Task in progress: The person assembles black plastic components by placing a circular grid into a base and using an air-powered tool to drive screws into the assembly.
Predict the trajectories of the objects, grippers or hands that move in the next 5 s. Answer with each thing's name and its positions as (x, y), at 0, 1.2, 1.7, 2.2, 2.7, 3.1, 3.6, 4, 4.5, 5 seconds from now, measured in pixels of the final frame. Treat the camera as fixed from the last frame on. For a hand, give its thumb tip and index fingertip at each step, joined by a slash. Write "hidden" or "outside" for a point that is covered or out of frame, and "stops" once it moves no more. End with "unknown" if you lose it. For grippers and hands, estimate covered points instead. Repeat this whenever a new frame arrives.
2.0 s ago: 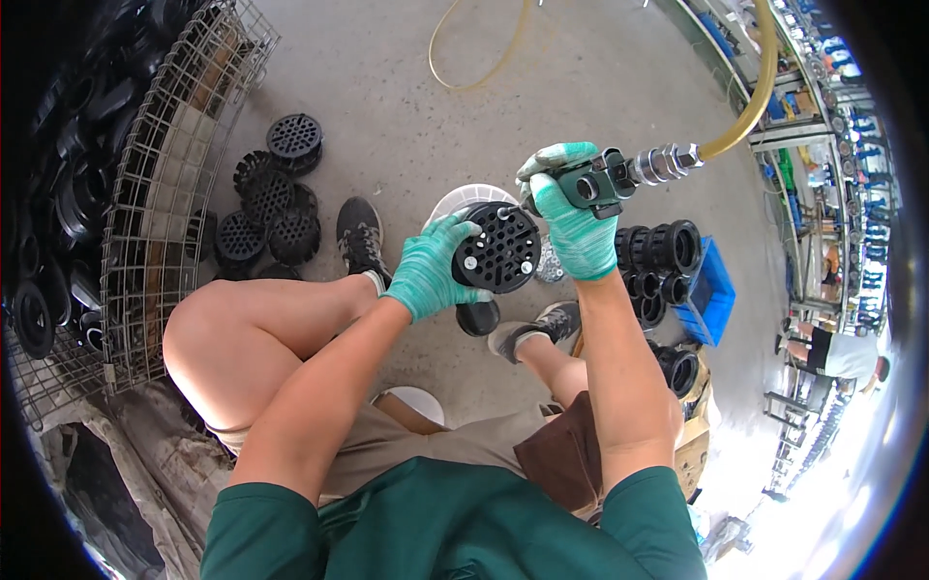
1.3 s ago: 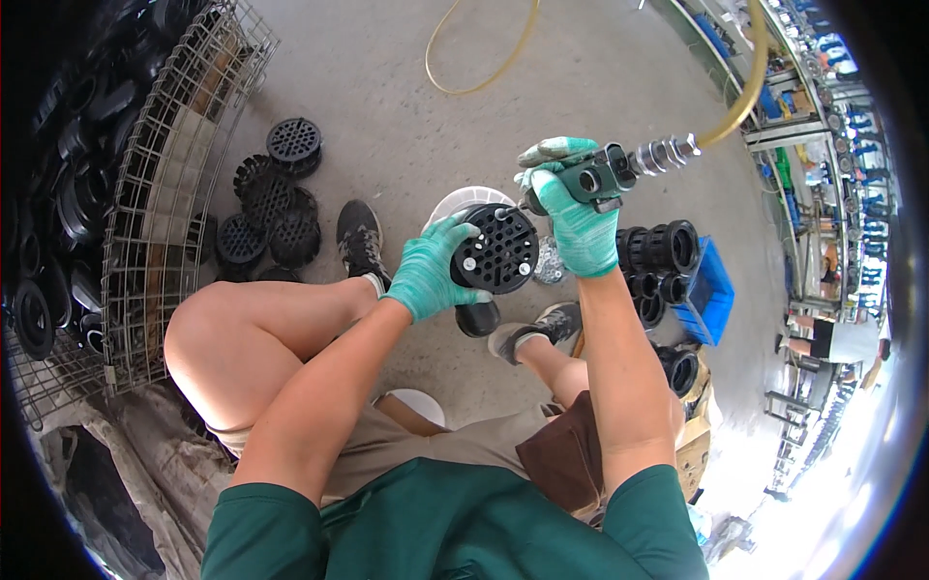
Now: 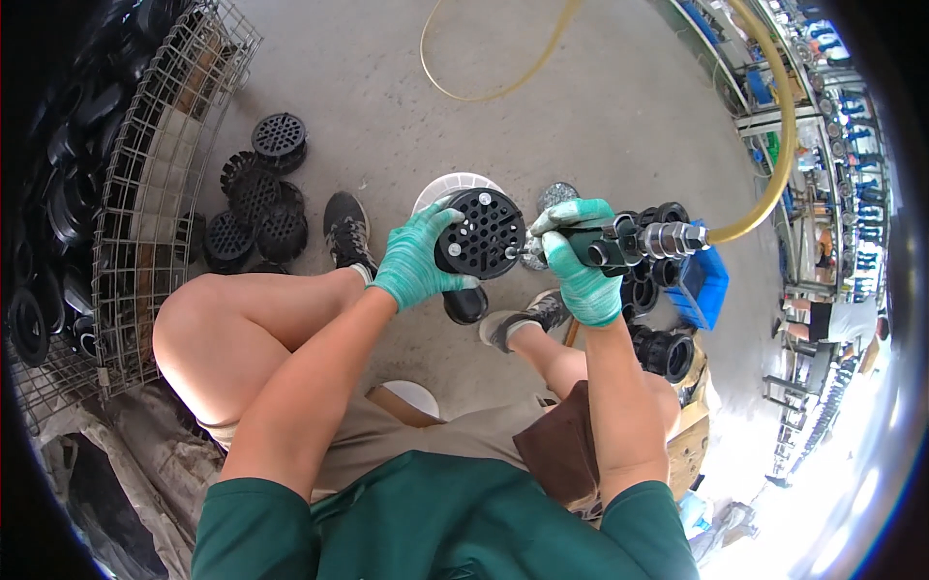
green pneumatic screwdriver with air hose: (605, 245) (607, 238) (607, 238) (607, 238) (602, 234) (671, 255) (687, 258) (682, 263) (685, 261) (654, 255)
left hand: (470, 282)/(459, 216) (469, 282)/(458, 215) (471, 282)/(458, 215) (470, 282)/(458, 215) (470, 285)/(458, 215) (487, 279)/(503, 246) (482, 249)/(490, 216) (464, 205)/(472, 188) (442, 220)/(449, 200) (444, 246)/(450, 218)
right hand: (550, 237)/(564, 213) (550, 235)/(563, 212) (551, 234)/(563, 209) (549, 235)/(562, 210) (544, 237)/(558, 203) (607, 241)/(625, 200) (630, 238)/(650, 201) (624, 243)/(645, 207) (626, 242)/(642, 206) (589, 239)/(607, 201)

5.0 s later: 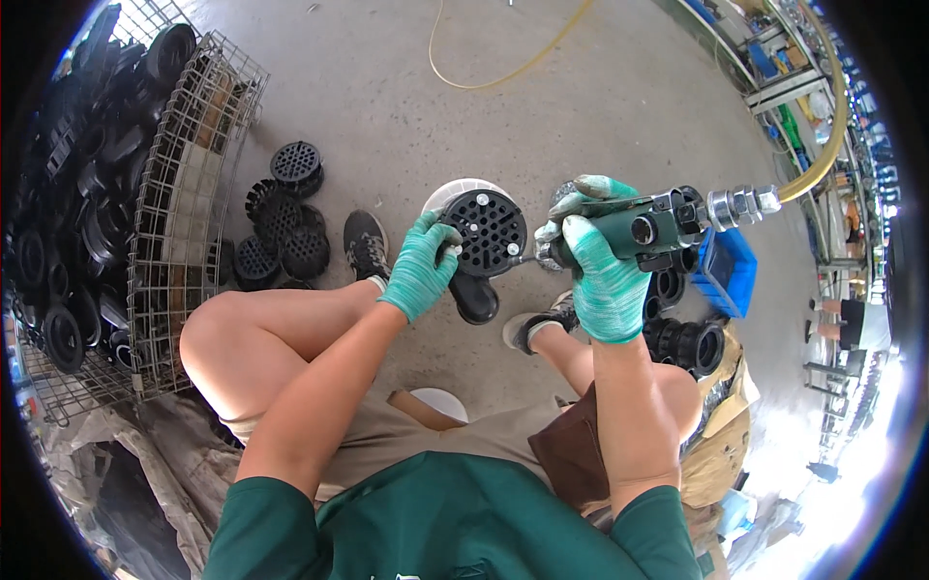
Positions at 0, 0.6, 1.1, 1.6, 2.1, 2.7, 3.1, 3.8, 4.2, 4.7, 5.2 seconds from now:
green pneumatic screwdriver with air hose: (642, 229) (562, 221) (536, 233) (538, 232) (531, 230) (527, 227) (527, 226) (522, 229) (571, 208) (586, 215) (500, 259)
black grid and base assembly with screws: (480, 239) (481, 242) (478, 243) (477, 244) (480, 242) (484, 240) (485, 240) (481, 240) (489, 240) (477, 240) (457, 246)
left hand: (454, 251)/(457, 224) (468, 270)/(463, 237) (472, 270)/(468, 237) (471, 271)/(467, 239) (472, 270)/(470, 238) (474, 256)/(468, 232) (484, 252)/(470, 228) (478, 255)/(463, 226) (478, 259)/(468, 237) (458, 259)/(455, 243) (437, 262)/(427, 248)
right hand: (571, 221)/(586, 181) (489, 219)/(507, 180) (464, 235)/(468, 213) (463, 234)/(469, 211) (462, 233)/(466, 206) (465, 232)/(468, 203) (464, 230)/(468, 201) (460, 234)/(463, 214) (493, 215)/(502, 177) (576, 205)/(577, 209) (481, 264)/(494, 268)

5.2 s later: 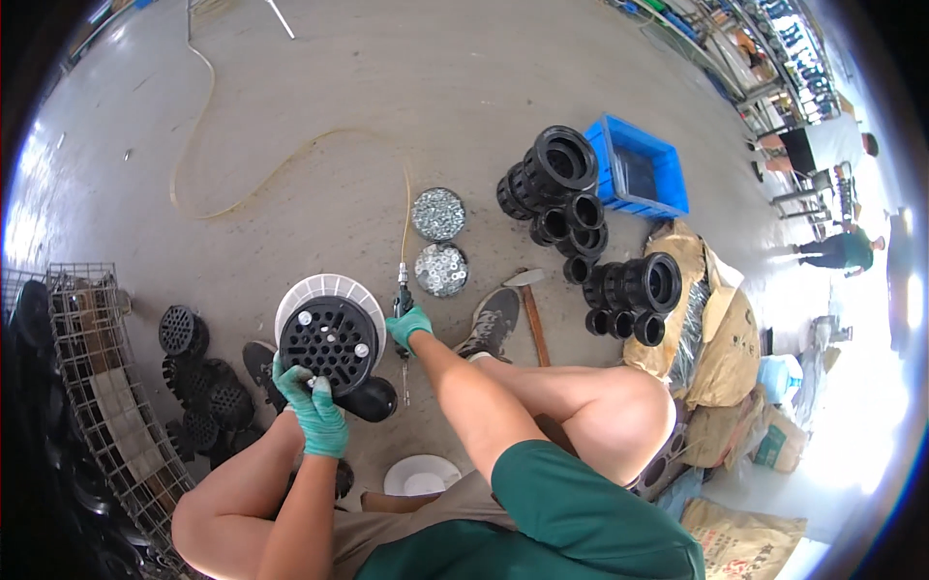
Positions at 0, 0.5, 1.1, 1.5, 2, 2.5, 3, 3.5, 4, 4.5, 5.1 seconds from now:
green pneumatic screwdriver with air hose: (404, 303) (407, 303) (409, 323) stops
black grid and base assembly with screws: (331, 349) (332, 343) (319, 332) (394, 348) (595, 297) (593, 266) (583, 266) (582, 266) hidden hidden hidden
left hand: (321, 379)/(307, 368) (320, 371)/(309, 362) (287, 340)/(280, 330) (385, 365)/(387, 344) (373, 383)/(363, 334) (373, 395)/(364, 339) (369, 393)/(362, 336) (370, 395)/(360, 340) (271, 344)/(263, 293) (164, 528)/(152, 519) (127, 547)/(121, 551)
right hand: (387, 320)/(404, 314) (398, 322)/(414, 317) (355, 349)/(349, 362) (448, 383)/(476, 353) (604, 287)/(617, 270) (584, 264)/(601, 255) (574, 262)/(591, 255) (577, 259)/(594, 254) (515, 335)/(514, 317) (519, 296)/(513, 278) (520, 295)/(517, 278)

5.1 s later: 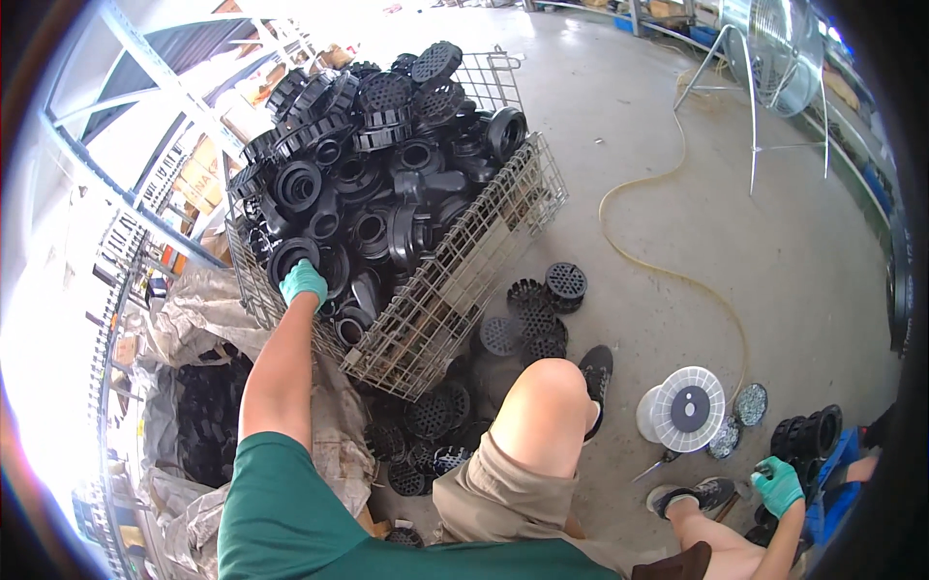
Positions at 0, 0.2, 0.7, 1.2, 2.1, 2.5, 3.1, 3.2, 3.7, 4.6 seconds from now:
black plastic base with spout: (295, 264) (290, 226) (669, 373) (712, 470) (689, 416) (686, 423) (678, 415) (676, 418) (679, 440) (679, 440)
black circular grid: hidden hidden hidden hidden hidden hidden hidden hidden (388, 435) (370, 343)
left hand: (323, 276)/(309, 267) (305, 241)/(299, 250) (598, 341)/(550, 319) (704, 427)/(711, 402) (450, 390)/(449, 382) (464, 427)/(471, 427) (464, 450)/(467, 447) (474, 455)/(475, 451) (435, 450)/(424, 436) (341, 363)/(336, 332)
right hand: (757, 479)/(761, 471) (754, 476)/(758, 467) (750, 456)/(783, 390) (673, 488)/(688, 462) (681, 453)/(666, 440) (679, 464)/(668, 449) (680, 452)/(657, 443) (694, 452)/(669, 445) (739, 457)/(737, 453) (716, 447)/(717, 427)

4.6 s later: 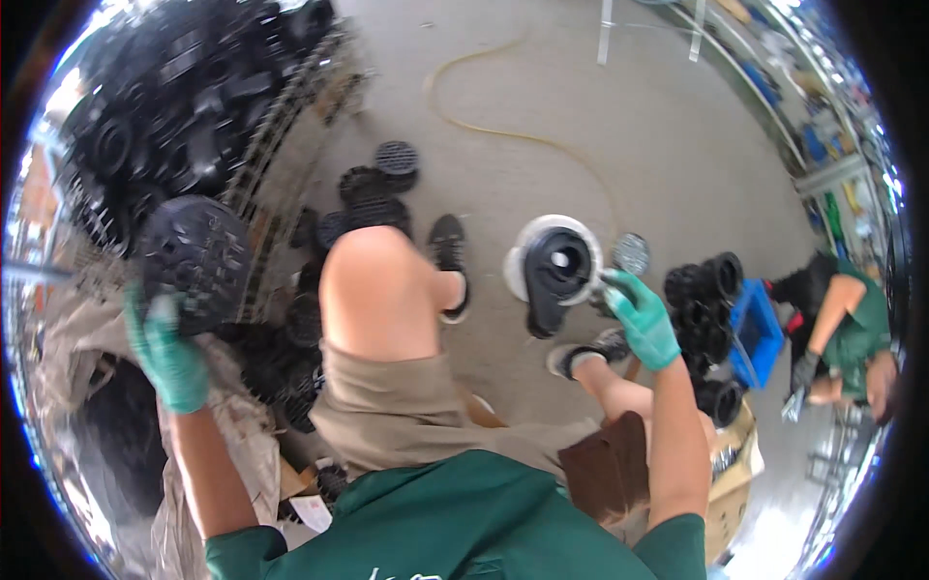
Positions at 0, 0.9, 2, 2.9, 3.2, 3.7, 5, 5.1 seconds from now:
black circular grid: (195, 264) (590, 261) (575, 262) stops
left hand: (169, 297)/(160, 266) (560, 226)/(572, 242) (563, 261)/(555, 238) (560, 260)/(552, 236) (561, 262)/(555, 236) (537, 288)/(550, 223) (552, 307)/(579, 271) (551, 307)/(579, 271)
right hand: (613, 297)/(608, 276) (603, 272)/(609, 257) (592, 277)/(598, 267) (593, 279)/(598, 269) (590, 280)/(594, 270) (603, 274)/(600, 270) (639, 265)/(640, 263) (645, 265)/(646, 262)

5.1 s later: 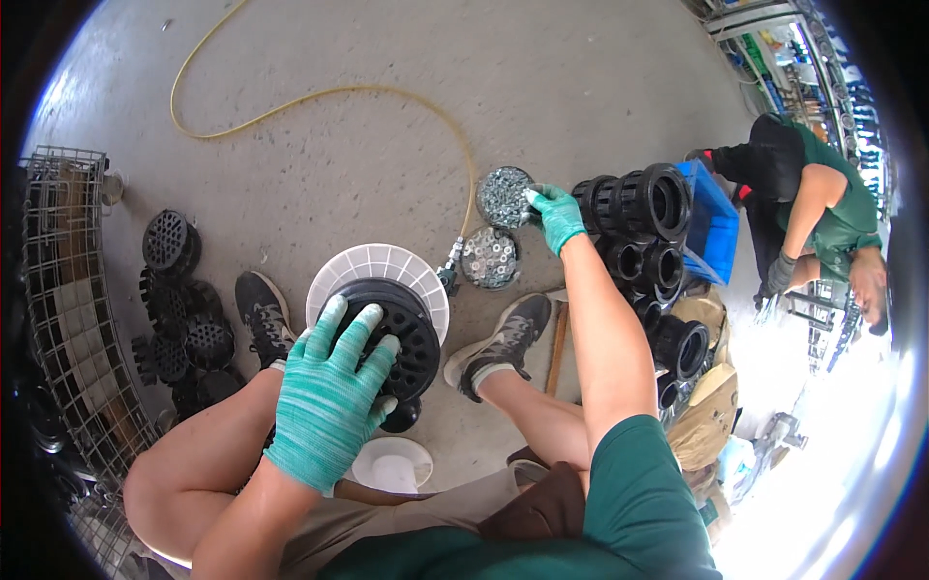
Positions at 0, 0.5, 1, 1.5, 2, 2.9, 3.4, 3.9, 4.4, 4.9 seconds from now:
handful of silver screws: (530, 199) (563, 192) (499, 393) (442, 435) (435, 424) (398, 407) (349, 421) (365, 415) (373, 410) (384, 398)
small silver washers: hidden hidden hidden hidden hidden hidden hidden (483, 252) (505, 258) (542, 268)
left hand: (380, 409)/(393, 347) (386, 382)/(390, 328) (409, 382)/(479, 342) (421, 433)/(460, 396) (422, 425)/(450, 390) (398, 419)/(417, 387) (351, 427)/(372, 396) (369, 422)/(361, 400) (370, 418)/(371, 395) (382, 405)/(390, 384)
right hand: (528, 192)/(528, 186) (563, 182)/(563, 175) (527, 391)/(522, 368) (473, 433)/(465, 412) (453, 436)/(447, 415) (560, 248)/(556, 240) (489, 269)/(493, 251) (479, 264)/(481, 253) (501, 256)/(494, 244) (550, 267)/(530, 255)

